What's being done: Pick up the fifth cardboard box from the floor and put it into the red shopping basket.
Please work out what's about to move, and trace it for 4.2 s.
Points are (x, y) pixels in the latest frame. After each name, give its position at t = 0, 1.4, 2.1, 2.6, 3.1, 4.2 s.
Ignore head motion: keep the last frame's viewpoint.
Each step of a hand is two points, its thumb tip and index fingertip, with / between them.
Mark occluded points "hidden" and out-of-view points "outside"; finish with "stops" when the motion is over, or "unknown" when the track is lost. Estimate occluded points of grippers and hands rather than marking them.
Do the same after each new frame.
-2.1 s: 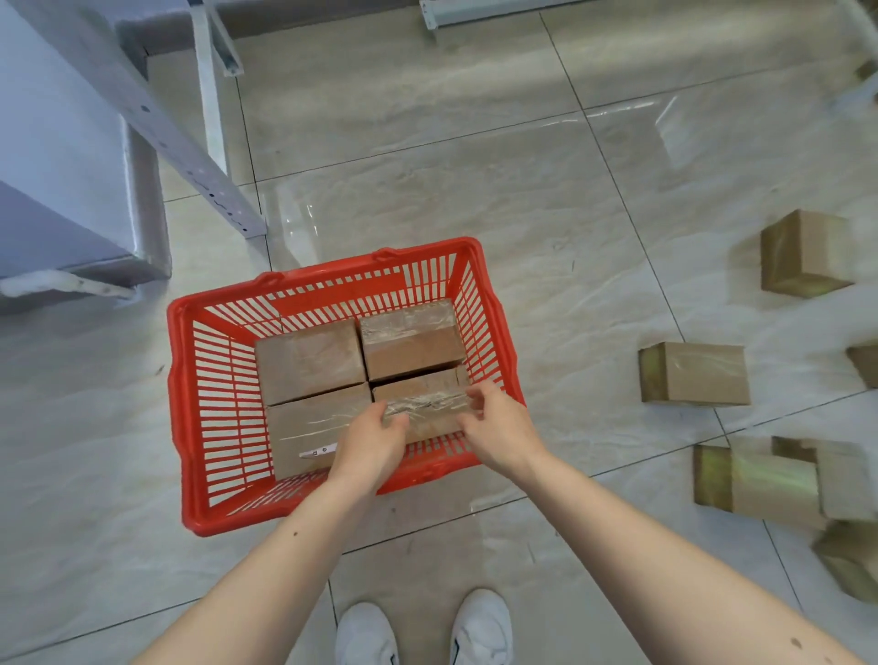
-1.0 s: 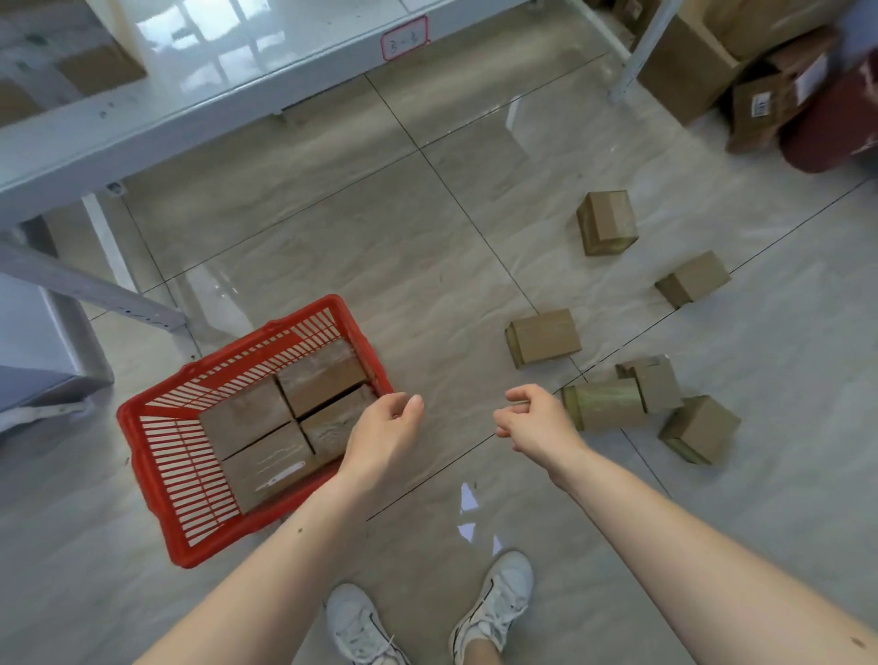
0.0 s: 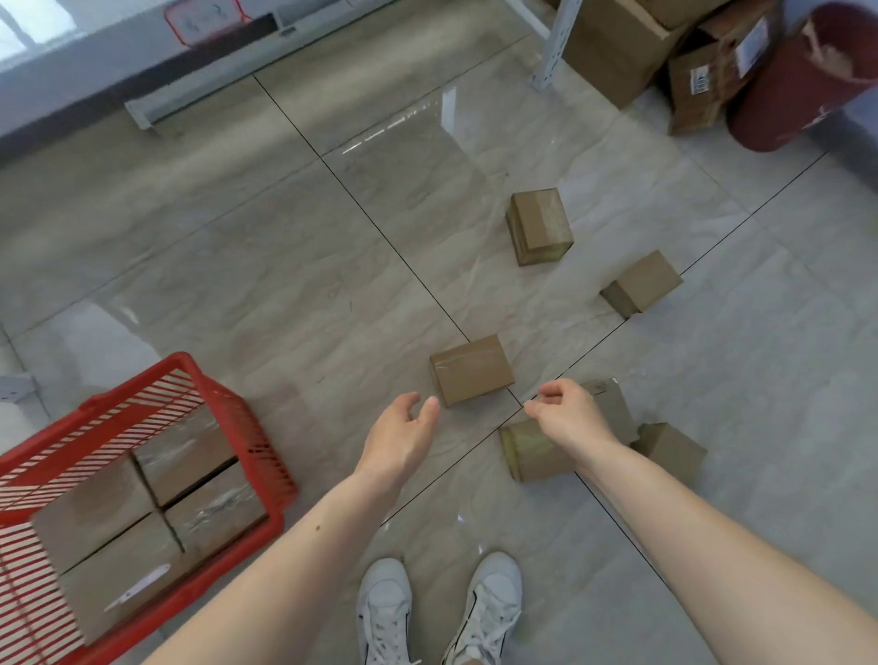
brown cardboard box with clear tape: (472, 370) (473, 381) (450, 370) (416, 389) (355, 433) (47, 558)
left hand: (431, 395)/(416, 389) (452, 383)/(449, 390) (406, 368)/(385, 365) (357, 394)/(322, 379) (278, 476)/(219, 442) outside
right hand: (527, 402)/(538, 389) (509, 369)/(517, 379) (502, 366)/(494, 351) (448, 376)/(467, 362) (374, 430)/(399, 405) outside

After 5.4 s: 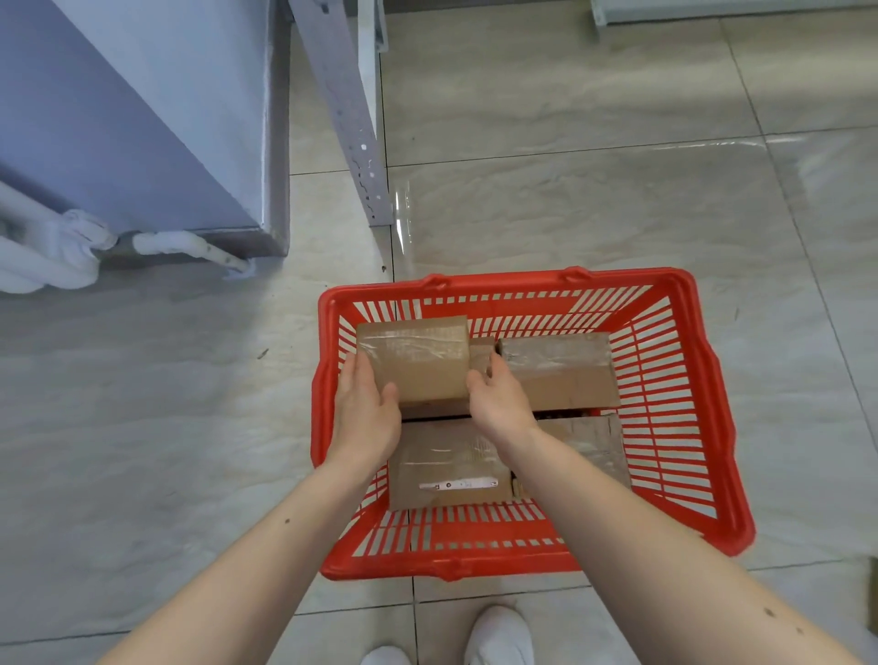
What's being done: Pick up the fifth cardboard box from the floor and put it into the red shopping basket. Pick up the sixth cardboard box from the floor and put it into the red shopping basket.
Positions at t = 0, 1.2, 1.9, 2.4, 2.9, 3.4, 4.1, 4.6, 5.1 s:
left hand: (390, 378)/(368, 336) outside outside outside outside outside outside unknown
right hand: (475, 370)/(494, 346) outside outside outside outside outside outside unknown

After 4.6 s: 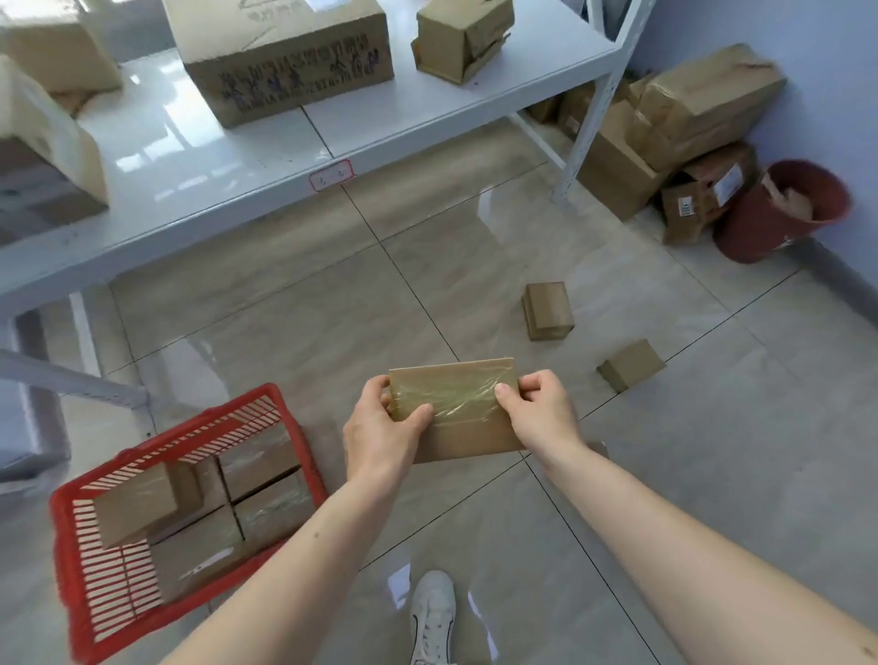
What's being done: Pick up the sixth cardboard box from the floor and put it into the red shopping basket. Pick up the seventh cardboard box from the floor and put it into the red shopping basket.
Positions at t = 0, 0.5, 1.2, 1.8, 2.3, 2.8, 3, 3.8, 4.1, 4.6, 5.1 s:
cardboard box with yellowish tape: (456, 409) (301, 464) (185, 474) (220, 464) (222, 459) stops
left hand: (426, 401)/(397, 374) (231, 478)/(214, 447) (90, 491)/(94, 471) (164, 479)/(174, 476) (172, 479)/(168, 471) (115, 468)/(118, 456) (98, 447)/(108, 432) (389, 460)/(386, 445) (520, 462)/(509, 448) (648, 436)/(629, 427) (706, 472)/(683, 470)
right hand: (499, 382)/(511, 386) (321, 442)/(336, 433) (177, 466)/(199, 444) (222, 453)/(236, 437) (223, 454)/(241, 429) (171, 449)/(198, 431) (151, 443)/(180, 428) (444, 493)/(452, 488) (579, 507)/(582, 498) (707, 491)/(709, 486) (752, 501)/(754, 496)

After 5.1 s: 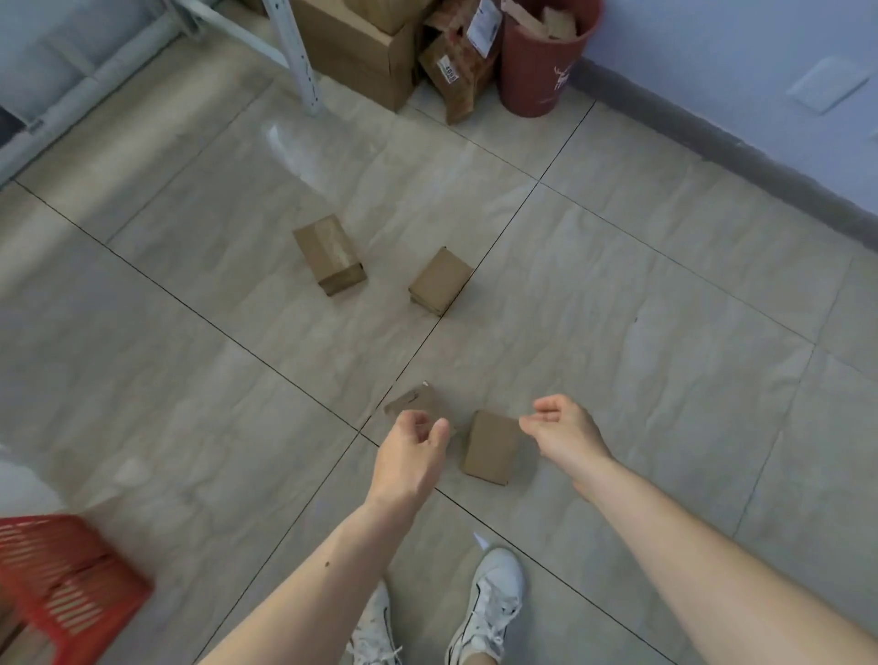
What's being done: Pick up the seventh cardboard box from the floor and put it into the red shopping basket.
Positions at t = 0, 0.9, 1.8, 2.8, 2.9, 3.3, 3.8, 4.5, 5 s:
plain brown cardboard box: (491, 447) (497, 447) (399, 392) outside outside outside outside outside outside
left hand: (443, 418)/(434, 418) (486, 443)/(476, 440) (347, 412)/(332, 390) outside outside outside outside outside outside
right hand: (521, 418)/(530, 407) (508, 414)/(513, 408) (417, 350)/(435, 349) outside outside outside outside outside outside

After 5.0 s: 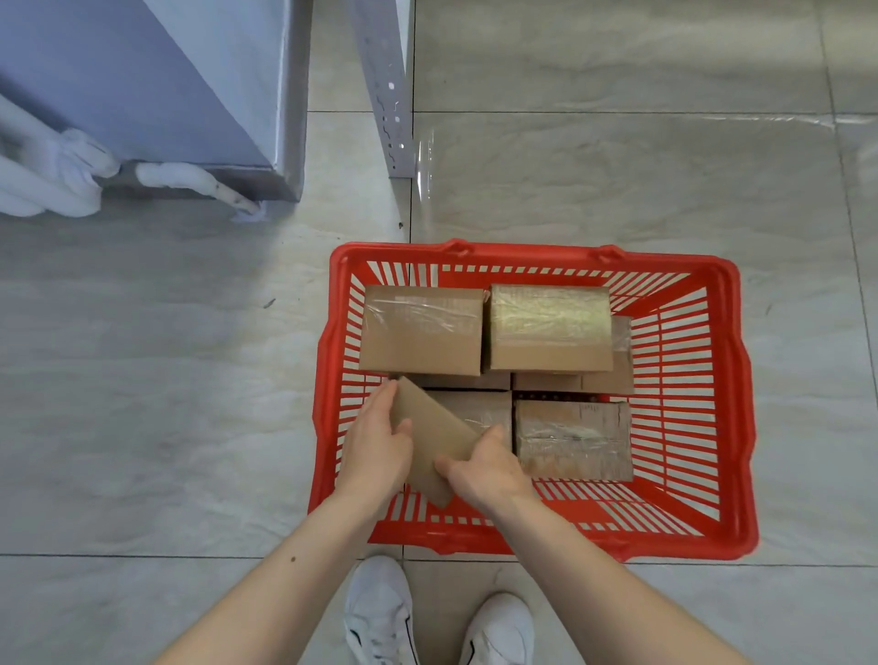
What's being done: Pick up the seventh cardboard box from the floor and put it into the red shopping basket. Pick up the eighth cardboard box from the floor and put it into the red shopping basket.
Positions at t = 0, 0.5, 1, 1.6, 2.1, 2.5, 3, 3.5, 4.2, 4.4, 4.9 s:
plain brown cardboard box: (432, 439) (436, 439) (443, 438) (414, 432) (402, 436) stops
left hand: (406, 415)/(390, 372) (412, 427)/(389, 381) (435, 410)/(423, 369) (399, 424)/(387, 374) (437, 446)/(408, 362) outside/(869, 317) unknown
right hand: (439, 455)/(480, 437) (424, 450)/(463, 417) (429, 439)/(462, 465) (425, 438)/(449, 448) (544, 466)/(540, 479) outside outside outside outside outside outside

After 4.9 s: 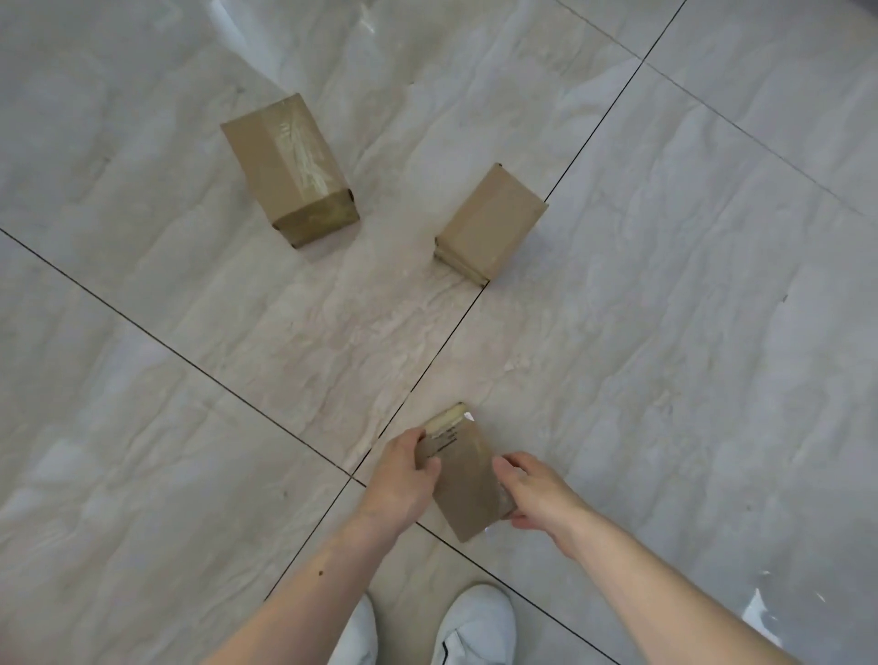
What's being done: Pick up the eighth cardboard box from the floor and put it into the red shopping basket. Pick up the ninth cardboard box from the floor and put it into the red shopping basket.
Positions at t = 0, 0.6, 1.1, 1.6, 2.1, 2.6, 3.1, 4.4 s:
cardboard box with black print: (464, 472) (395, 522) hidden hidden hidden outside outside hidden
left hand: (434, 456)/(435, 433) (312, 564)/(280, 424) unknown
right hand: (494, 454)/(489, 464) (464, 474)/(488, 497) unknown

